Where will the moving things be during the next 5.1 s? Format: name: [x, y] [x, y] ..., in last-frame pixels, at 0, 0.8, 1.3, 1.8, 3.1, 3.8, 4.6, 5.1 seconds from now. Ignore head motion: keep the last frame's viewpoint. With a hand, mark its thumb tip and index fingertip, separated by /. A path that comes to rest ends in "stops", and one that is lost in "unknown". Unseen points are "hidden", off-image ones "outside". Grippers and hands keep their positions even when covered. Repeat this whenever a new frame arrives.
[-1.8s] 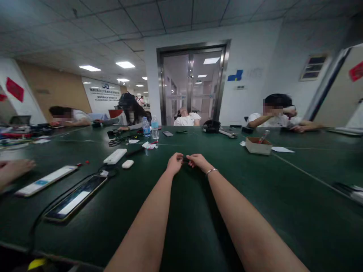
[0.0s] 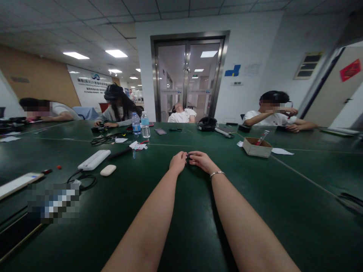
right hand: [190, 157]/[190, 154] [190, 157]/[190, 155] [185, 160]/[185, 157] [185, 163]/[185, 160] [191, 160]/[190, 156] stops

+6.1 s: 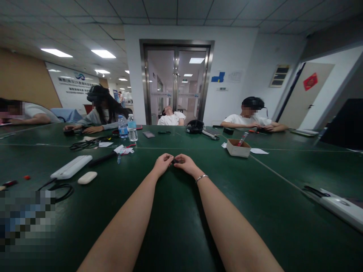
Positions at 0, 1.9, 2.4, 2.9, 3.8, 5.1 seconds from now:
small black gadget with a metal end: [174, 162] [288, 222] [196, 170] [177, 160] stops
right hand: [174, 166]/[175, 160] [289, 218]/[275, 215] [192, 174]/[190, 172] [176, 162]/[176, 162] [176, 162]/[177, 160] [180, 161]/[178, 157]

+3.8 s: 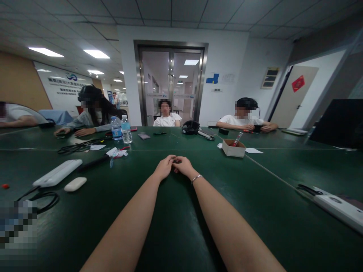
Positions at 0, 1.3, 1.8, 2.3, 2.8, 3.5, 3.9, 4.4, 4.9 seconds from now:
left hand: [173, 160]/[176, 157] [171, 161]/[172, 159] [171, 160]/[172, 161] [171, 160]/[170, 159] [172, 161]/[171, 161] [171, 157]/[170, 166] [172, 164]/[172, 160] stops
right hand: [171, 164]/[172, 162] [175, 163]/[173, 159] [175, 163]/[173, 159] [175, 163]/[174, 158] [176, 162]/[175, 158] [175, 161]/[174, 159] [177, 157]/[176, 159] stops

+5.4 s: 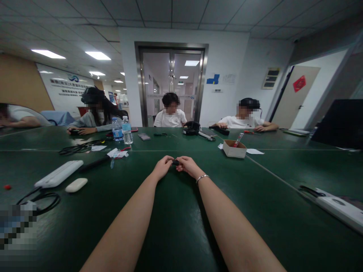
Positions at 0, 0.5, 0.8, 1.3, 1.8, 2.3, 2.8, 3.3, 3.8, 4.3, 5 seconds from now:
right hand: [178, 159]/[176, 161] [177, 159]/[176, 160] [177, 159]/[176, 161] [177, 159]/[176, 161] [176, 160]/[175, 161] [174, 163]/[175, 157] [173, 164]/[173, 159] [172, 166]/[172, 160] stops

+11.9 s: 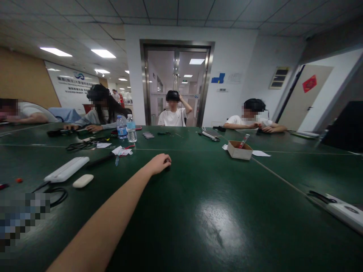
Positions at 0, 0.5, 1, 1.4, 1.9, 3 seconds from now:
small black gadget with a metal end: [167, 162] [172, 163] [176, 163] [174, 162] [178, 160] [178, 163]
left hand: [170, 164]/[170, 163] [176, 162]/[175, 162] [181, 163]/[180, 163] [176, 156]/[176, 157] [176, 159]/[174, 156] [176, 160]/[174, 162]

